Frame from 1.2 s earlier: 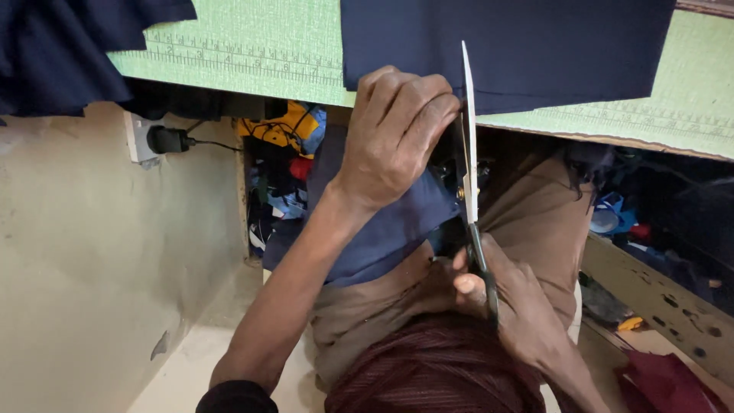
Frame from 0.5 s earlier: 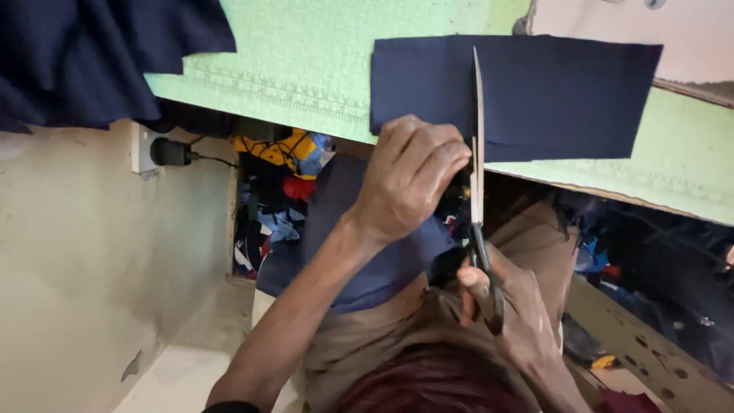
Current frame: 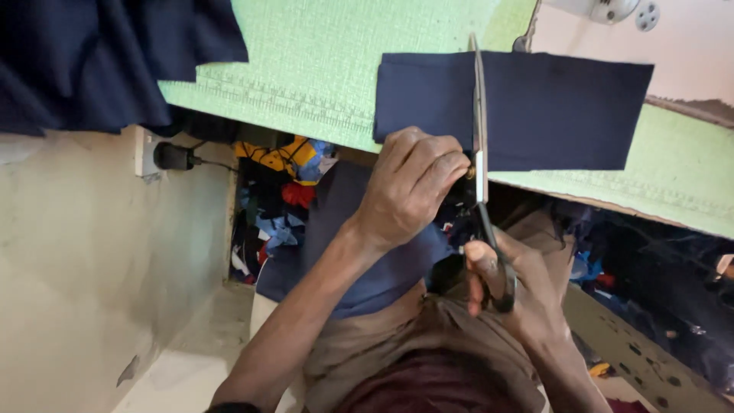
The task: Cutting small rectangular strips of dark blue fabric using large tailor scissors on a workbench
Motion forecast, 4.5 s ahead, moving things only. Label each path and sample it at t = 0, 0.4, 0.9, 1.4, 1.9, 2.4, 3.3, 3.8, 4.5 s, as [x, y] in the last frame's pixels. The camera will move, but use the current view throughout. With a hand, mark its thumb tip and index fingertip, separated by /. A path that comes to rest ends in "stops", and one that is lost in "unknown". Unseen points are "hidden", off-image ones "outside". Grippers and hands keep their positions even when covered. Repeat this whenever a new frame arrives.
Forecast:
large tailor scissors: [481, 178] [550, 234] [509, 267] [471, 235] [472, 235] [470, 192] [459, 190] [453, 188] [449, 169]
dark blue fabric rectangle: [539, 111] [564, 129] [444, 87] [425, 89] [425, 86] [401, 68] [401, 88] [404, 98] [407, 115]
narrow dark blue fabric strip: hidden hidden hidden hidden [486, 138] [485, 81] [474, 108] [470, 113] [477, 115]
left hand: [467, 162]/[463, 160] [553, 107]/[591, 67] [441, 111]/[412, 26] [462, 116]/[448, 47] [468, 122]/[447, 48] [450, 38]/outside [434, 69]/outside [433, 105]/[420, 37] [436, 129]/[424, 56]
right hand: [465, 242]/[473, 277] [542, 321]/[511, 326] [513, 338]/[493, 355] [444, 320]/[488, 293] [455, 313]/[496, 318] [444, 266]/[495, 265] [436, 266]/[483, 258] [421, 266]/[472, 256] [419, 248]/[472, 237]

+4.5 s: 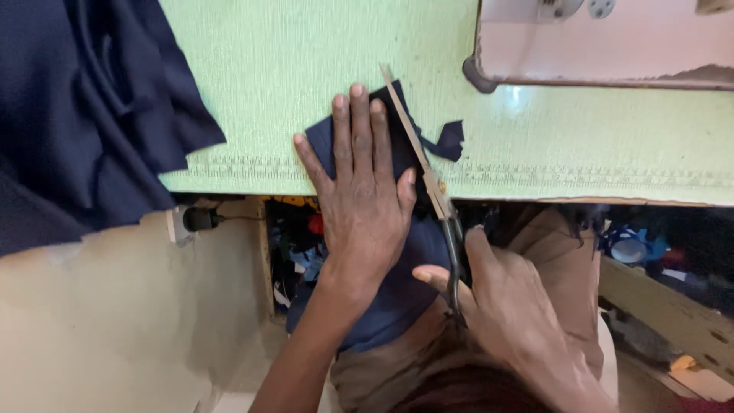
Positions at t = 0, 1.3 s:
large tailor scissors: [436, 193] [500, 179]
dark blue fabric rectangle: [378, 155] [424, 154]
left hand: [411, 160]/[378, 102] [424, 107]/[383, 43]
right hand: [420, 275]/[473, 255] [505, 264]/[563, 234]

